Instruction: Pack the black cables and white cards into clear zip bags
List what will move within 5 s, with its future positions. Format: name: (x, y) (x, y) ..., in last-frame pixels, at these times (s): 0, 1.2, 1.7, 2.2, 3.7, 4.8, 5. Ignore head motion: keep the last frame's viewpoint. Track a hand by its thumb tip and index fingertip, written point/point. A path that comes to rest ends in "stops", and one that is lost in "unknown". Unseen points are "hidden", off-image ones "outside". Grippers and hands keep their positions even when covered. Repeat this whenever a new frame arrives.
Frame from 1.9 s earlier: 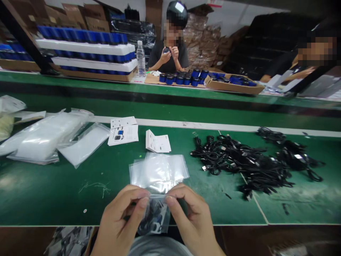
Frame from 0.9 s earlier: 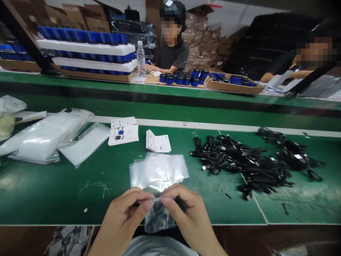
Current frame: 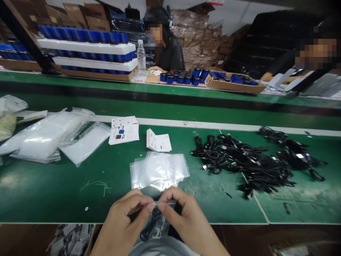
clear zip bag: hidden hidden (145, 181) (138, 196) (136, 184) (138, 182) (138, 182)
right hand: (161, 201)/(162, 208) (157, 184)/(149, 177) (160, 189)/(149, 192) (157, 192)/(161, 198) (155, 198)/(149, 203) (143, 137)/(154, 130) (146, 137)/(154, 132)

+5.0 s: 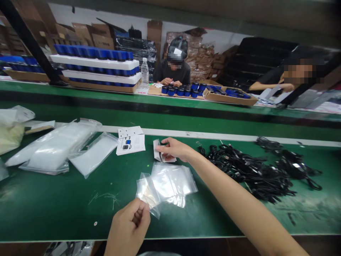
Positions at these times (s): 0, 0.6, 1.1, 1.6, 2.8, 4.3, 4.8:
clear zip bag: (148, 193) (148, 193) (148, 191) (148, 191) (132, 173) (151, 196) (150, 196)
white folded instruction card: hidden hidden (166, 154) (165, 153) (150, 210) (149, 196) (149, 194)
left hand: (149, 205)/(145, 223) (150, 206)/(146, 223) (149, 204)/(146, 220) (148, 204)/(145, 218) (131, 183)/(133, 189) (164, 220)/(166, 227) (163, 203)/(161, 218)
right hand: (154, 147)/(160, 142) (158, 164)/(160, 142) (163, 158)/(159, 152) (157, 163)/(160, 146) (150, 222)/(155, 199) (164, 214)/(161, 214) (210, 164)/(199, 151)

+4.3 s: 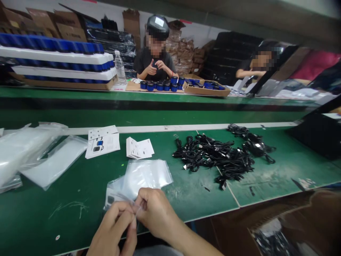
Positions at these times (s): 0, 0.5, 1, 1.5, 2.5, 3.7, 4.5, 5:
clear zip bag: (120, 197) (120, 197) (114, 198) (118, 193) (126, 225) (137, 224) (138, 223) (136, 226)
white folded instruction card: (118, 197) (119, 195) (109, 199) (114, 191) (125, 230) (139, 229) stops
coiled black cable: hidden hidden (147, 199) (135, 203) (125, 226) (134, 228) (136, 227) (133, 230)
left hand: (132, 218)/(135, 225) (134, 201)/(132, 216) (129, 204)/(130, 212) (128, 213)/(131, 213) (136, 212)/(129, 222) (130, 208)/(132, 214) (132, 210)/(135, 217) (131, 211)/(132, 219)
right hand: (136, 212)/(132, 213) (181, 155)/(171, 144) (158, 200)/(150, 197) (140, 205)/(140, 206) (140, 211)/(139, 207) (144, 201)/(146, 212) (147, 202)/(147, 211) (145, 205)/(144, 214)

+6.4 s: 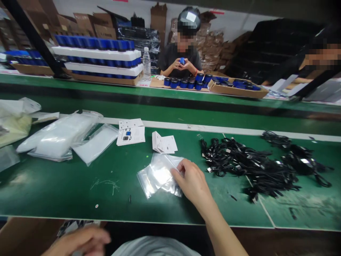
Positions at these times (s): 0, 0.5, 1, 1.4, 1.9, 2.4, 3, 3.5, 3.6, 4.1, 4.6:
clear zip bag: (166, 173) (170, 181) (158, 191) (154, 192) (156, 192) (146, 185) (144, 191) (143, 188) (153, 188) (143, 182) (143, 178)
right hand: (175, 169)/(178, 173) (170, 190)/(173, 176) (166, 194)/(170, 197) (159, 195)/(156, 206) (163, 202)/(161, 213) (164, 208)/(156, 198) (166, 203)/(155, 196) (169, 195)/(165, 205) (172, 191)/(169, 200) (165, 197)/(157, 200) (165, 151)/(160, 138)

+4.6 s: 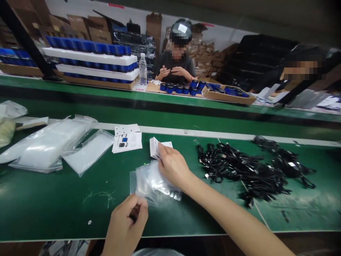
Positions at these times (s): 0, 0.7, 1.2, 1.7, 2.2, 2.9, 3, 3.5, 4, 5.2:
clear zip bag: (142, 188) (128, 172) (128, 173) (142, 185) (154, 192) (150, 192) (152, 194) (154, 200) stops
white folded instruction card: (164, 148) (148, 199) (151, 210) (160, 223) (165, 215) (152, 195) (155, 197) (155, 199) (154, 200) (152, 197)
left hand: (146, 201)/(145, 216) (128, 183)/(132, 188) (132, 188)/(135, 195) (141, 203)/(143, 212) (154, 214)/(156, 222) (156, 219)/(160, 221) (157, 223)/(163, 222) (158, 212)/(160, 211) (161, 208)/(161, 217) (155, 223)/(158, 228)
right hand: (163, 158)/(158, 144) (154, 207)/(149, 211) (143, 219)/(151, 198) (165, 219)/(159, 217) (169, 224)/(160, 226) (165, 222)/(150, 212) (165, 214)/(152, 204) (169, 205)/(162, 196) (196, 151)/(195, 153) unknown

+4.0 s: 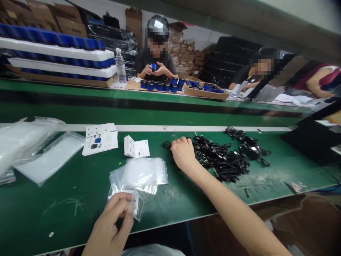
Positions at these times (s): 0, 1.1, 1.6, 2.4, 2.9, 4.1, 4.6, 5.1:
clear zip bag: (126, 201) (123, 199) (128, 201) (126, 221) (130, 217) (134, 205) (133, 208) (130, 202)
white folded instruction card: (124, 199) (120, 196) (124, 202) (125, 227) (133, 224) (139, 206) hidden hidden
coiled black cable: (169, 146) hidden (131, 207) (123, 221) (126, 222) (131, 206) hidden hidden
left hand: (132, 206)/(134, 215) (124, 222)/(128, 227) (129, 223)/(135, 229) (136, 211)/(134, 209) (119, 200)/(123, 210) (131, 201)/(138, 201) (129, 206)/(136, 206) (127, 205)/(135, 204)

